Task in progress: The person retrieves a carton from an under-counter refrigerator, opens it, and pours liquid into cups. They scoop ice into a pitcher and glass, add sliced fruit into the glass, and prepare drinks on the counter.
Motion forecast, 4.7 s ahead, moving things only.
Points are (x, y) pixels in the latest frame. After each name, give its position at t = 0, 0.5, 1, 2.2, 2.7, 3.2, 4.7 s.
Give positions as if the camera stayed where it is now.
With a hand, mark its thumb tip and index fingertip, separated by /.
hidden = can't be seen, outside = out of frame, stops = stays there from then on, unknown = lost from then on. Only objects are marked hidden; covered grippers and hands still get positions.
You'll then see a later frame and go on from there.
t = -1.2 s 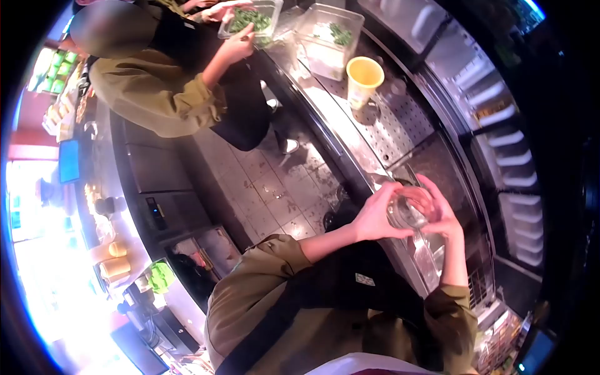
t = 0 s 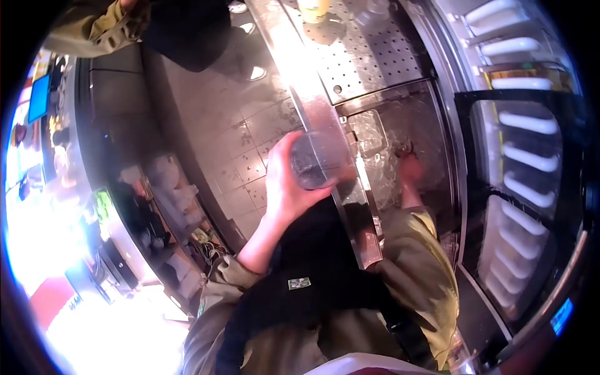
clear glass: (317, 160) (383, 138) (404, 143) outside outside outside outside
clear ice scoop: (403, 142) (436, 155) (440, 159) hidden hidden hidden hidden
left hand: (329, 184)/(296, 135) (387, 149)/(410, 113) (402, 166)/(410, 111) outside outside outside outside/(422, 373)
right hand: (407, 152)/(411, 159) (449, 172)/(444, 179) (456, 174)/(453, 189) (385, 368)/(384, 367) (424, 361)/(424, 360) (431, 361)/(432, 360) (433, 357)/(433, 356)

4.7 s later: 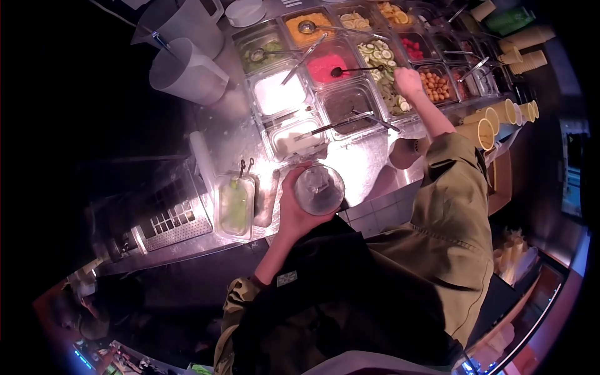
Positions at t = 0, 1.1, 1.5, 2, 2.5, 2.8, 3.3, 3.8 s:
clear glass: (319, 189) (321, 188) (316, 194) (311, 198) (312, 198) (311, 199) (240, 284) (192, 306)
metal tongs: (396, 82) (423, 95) (419, 101) (415, 87) (418, 126) (406, 81) hidden hidden
lime slice: hidden (382, 79) (313, 197) (306, 202) (306, 203) (308, 202) (252, 279) (194, 307)
left hand: (338, 210)/(303, 167) (339, 208)/(304, 166) (336, 210)/(300, 173) (333, 226)/(288, 176) (333, 219)/(292, 176) (335, 219)/(292, 177) (267, 298)/(208, 259) (208, 301)/(173, 304)
right hand: (397, 79)/(399, 76) (448, 113)/(443, 108) (434, 114)/(439, 107) (429, 86)/(431, 86) (428, 139)/(430, 126) (410, 98)/(417, 95) (285, 115)/(282, 105) (220, 213)/(216, 217)

